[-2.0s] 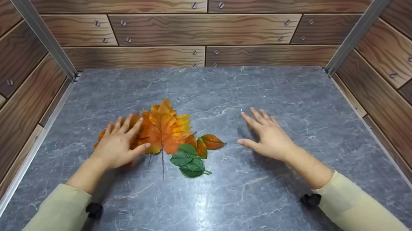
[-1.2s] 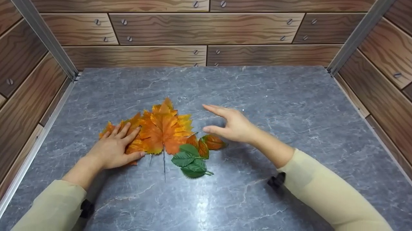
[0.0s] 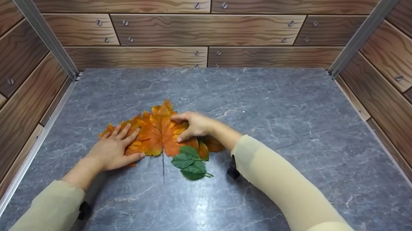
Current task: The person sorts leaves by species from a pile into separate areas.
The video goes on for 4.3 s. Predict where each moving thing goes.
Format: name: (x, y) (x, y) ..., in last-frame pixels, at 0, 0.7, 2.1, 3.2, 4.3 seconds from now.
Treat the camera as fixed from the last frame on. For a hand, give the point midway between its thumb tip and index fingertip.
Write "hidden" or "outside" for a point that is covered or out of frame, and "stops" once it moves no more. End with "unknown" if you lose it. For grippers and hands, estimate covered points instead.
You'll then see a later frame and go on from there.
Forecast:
large orange maple leaf: (162, 133) (162, 133) (166, 105) (262, 75) (275, 87)
right hand: (181, 132) (181, 131) (189, 93) (284, 70) (290, 87)

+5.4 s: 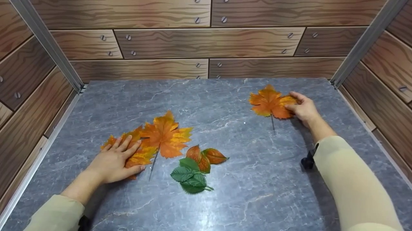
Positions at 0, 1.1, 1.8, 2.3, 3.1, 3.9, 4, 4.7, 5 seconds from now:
right hand: (291, 103) (293, 100) (254, 90) (201, 107) (181, 130) (181, 137) stops

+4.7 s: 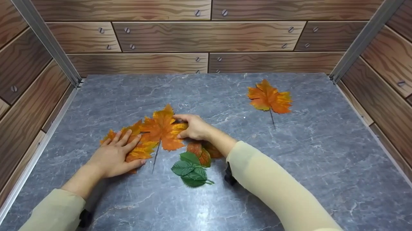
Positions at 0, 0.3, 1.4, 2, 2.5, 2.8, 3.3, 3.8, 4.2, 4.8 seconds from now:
large orange maple leaf: (163, 129) (163, 129) (190, 99) (214, 93) (228, 102) (229, 99) (226, 99) stops
right hand: (182, 129) (183, 128) (205, 99) (230, 87) (248, 94) (250, 98) (248, 101) (246, 102) (248, 101) (240, 112)

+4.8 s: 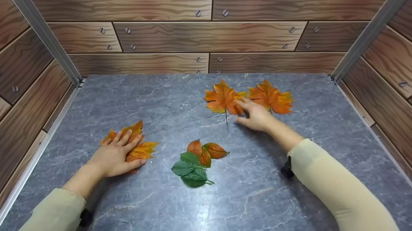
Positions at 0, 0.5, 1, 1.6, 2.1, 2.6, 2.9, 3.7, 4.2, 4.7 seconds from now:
large orange maple leaf: (135, 144) (135, 144) (135, 144) (135, 144) (135, 144) (135, 144) (130, 148) (130, 145) (132, 144) (135, 133)
left hand: (152, 149) (152, 149) (152, 149) (145, 139) (123, 133) (119, 141) (123, 144) (124, 147) (126, 148) (128, 131)
right hand: (240, 112) (237, 120) stops

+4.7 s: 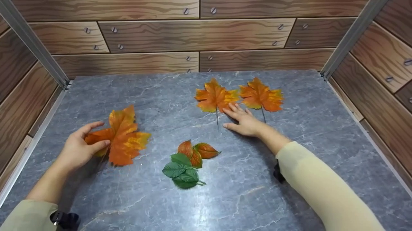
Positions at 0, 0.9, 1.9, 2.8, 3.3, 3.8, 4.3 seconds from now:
large orange maple leaf: (122, 136) (137, 106) (170, 95) (172, 100) (174, 101) (170, 101) (170, 101)
left hand: (117, 134) (137, 112) (170, 103) (174, 107) (175, 105) (168, 104) (172, 110)

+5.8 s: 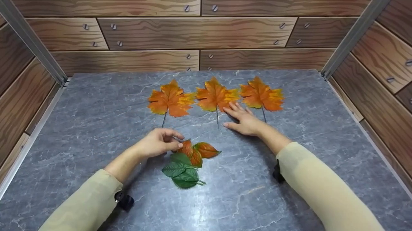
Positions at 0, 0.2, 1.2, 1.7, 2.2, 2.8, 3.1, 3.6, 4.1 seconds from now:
small orange oval leaf: (186, 148) (186, 148) (185, 147) (174, 136) (146, 137) (121, 139) stops
left hand: (190, 145) (191, 146) (189, 145) (179, 134) (152, 135) (130, 137) (126, 136) stops

